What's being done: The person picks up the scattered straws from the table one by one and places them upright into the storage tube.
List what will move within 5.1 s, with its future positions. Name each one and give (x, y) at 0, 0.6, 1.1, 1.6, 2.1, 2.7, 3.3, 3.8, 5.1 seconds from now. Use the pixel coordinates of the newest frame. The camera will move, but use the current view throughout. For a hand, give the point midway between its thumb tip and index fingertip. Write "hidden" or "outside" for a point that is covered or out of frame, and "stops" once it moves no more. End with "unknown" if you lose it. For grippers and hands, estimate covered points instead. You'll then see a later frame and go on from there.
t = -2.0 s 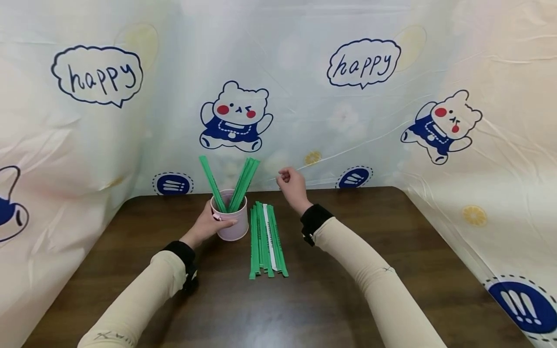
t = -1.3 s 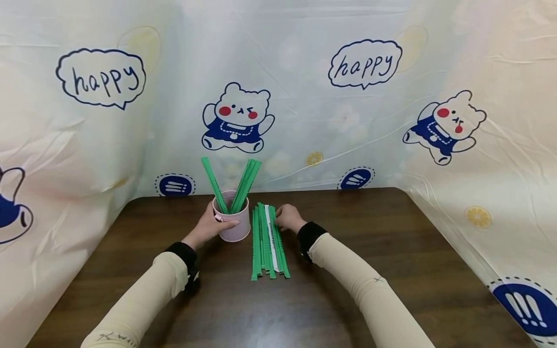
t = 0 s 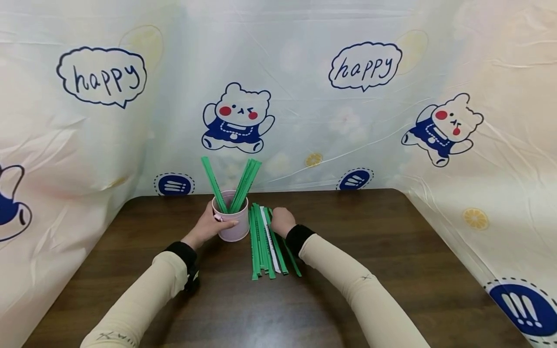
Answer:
green wrapped straw: (286, 246) (291, 227) (295, 179) (267, 152) (230, 171) (217, 190) (216, 188) (216, 188) hidden
right hand: (269, 225) (278, 207) (288, 157) (259, 130) (221, 154) (207, 185) (213, 186) (257, 208) (266, 218)

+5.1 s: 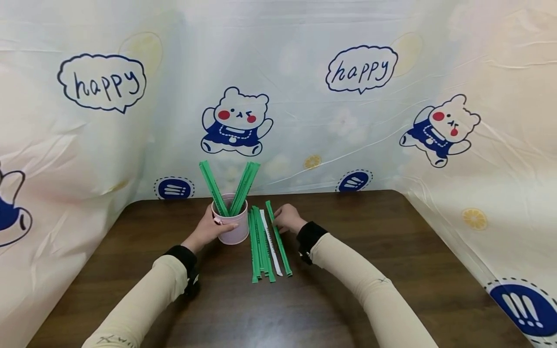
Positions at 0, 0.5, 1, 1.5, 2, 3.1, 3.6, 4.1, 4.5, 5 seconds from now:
green wrapped straw: (279, 239) (289, 191) (257, 159) (227, 180) (218, 190) (214, 192) hidden hidden hidden hidden
white wrapped straw: (270, 243) (270, 243) (270, 243) (270, 243) (270, 243) (270, 243) (270, 243) (270, 243) (275, 239) (279, 185)
right hand: (265, 220) (280, 174) (250, 144) (221, 167) (210, 190) (251, 198) (260, 228) (264, 228) (266, 225) (272, 168)

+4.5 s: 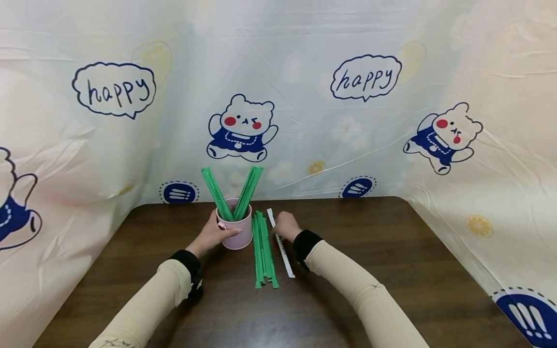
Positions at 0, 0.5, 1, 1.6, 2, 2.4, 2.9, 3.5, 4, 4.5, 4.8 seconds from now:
white wrapped straw: (281, 243) (284, 190) (244, 167) (223, 191) (224, 193) (218, 195) stops
green wrapped straw: hidden hidden hidden hidden hidden (270, 252) (270, 252) (270, 252) (271, 250) (282, 245) (283, 204)
right hand: (270, 229) (276, 173) (238, 154) (218, 192) (218, 197) (231, 196) (261, 203) (264, 228) (264, 229) (267, 226) (274, 179)

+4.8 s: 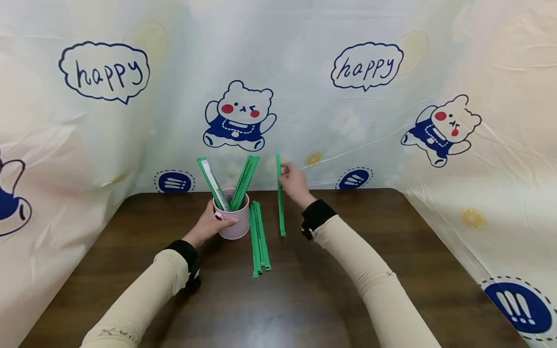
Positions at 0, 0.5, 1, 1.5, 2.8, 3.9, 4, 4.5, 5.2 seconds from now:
green wrapped straw: (280, 195) (255, 148) (232, 178) (225, 185) stops
green wrapped straw: hidden hidden hidden hidden (267, 237) (275, 226) (277, 218) (269, 148) (236, 180)
right hand: (272, 170) (250, 127) (223, 159) (217, 179) (258, 222) (263, 210) (266, 201) (262, 136) (228, 177)

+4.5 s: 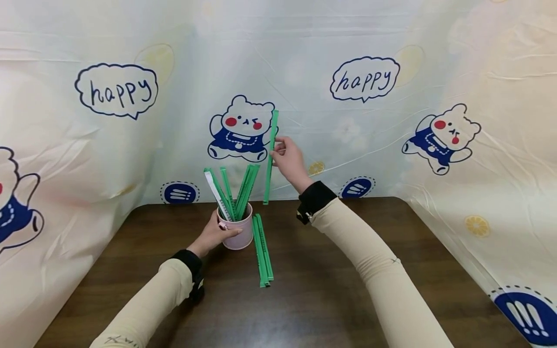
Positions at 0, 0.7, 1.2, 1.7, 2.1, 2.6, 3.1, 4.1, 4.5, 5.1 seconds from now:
green wrapped straw: (271, 158) (239, 189) (238, 192) (238, 190) (238, 190) (238, 190) (238, 190) (238, 190) (238, 190) hidden
green wrapped straw: (266, 248) (266, 248) (266, 248) (266, 248) (266, 248) (267, 247) (274, 239) (244, 171) (240, 188) (231, 191)
right hand: (264, 146) (231, 186) (231, 193) (255, 200) (255, 228) (257, 231) (260, 218) (237, 152) (227, 177) (227, 184)

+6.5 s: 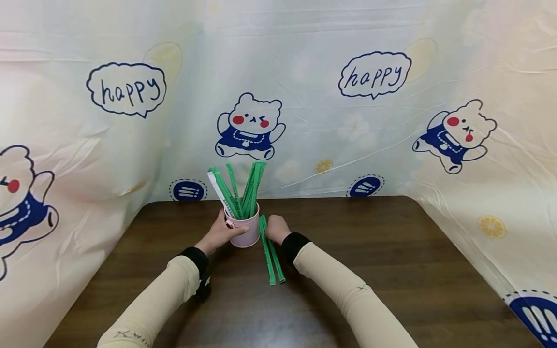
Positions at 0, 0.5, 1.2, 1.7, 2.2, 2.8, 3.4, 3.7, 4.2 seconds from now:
green wrapped straw: (273, 249) (283, 229) (250, 159) (244, 186) (238, 190) stops
green wrapped straw: (266, 251) (266, 251) (266, 251) (266, 251) (266, 251) (266, 251) (266, 251) (269, 250) (281, 222)
right hand: (262, 233) (272, 211) (243, 141) (236, 176) (233, 188) (258, 178) (257, 230) (256, 232) (265, 201)

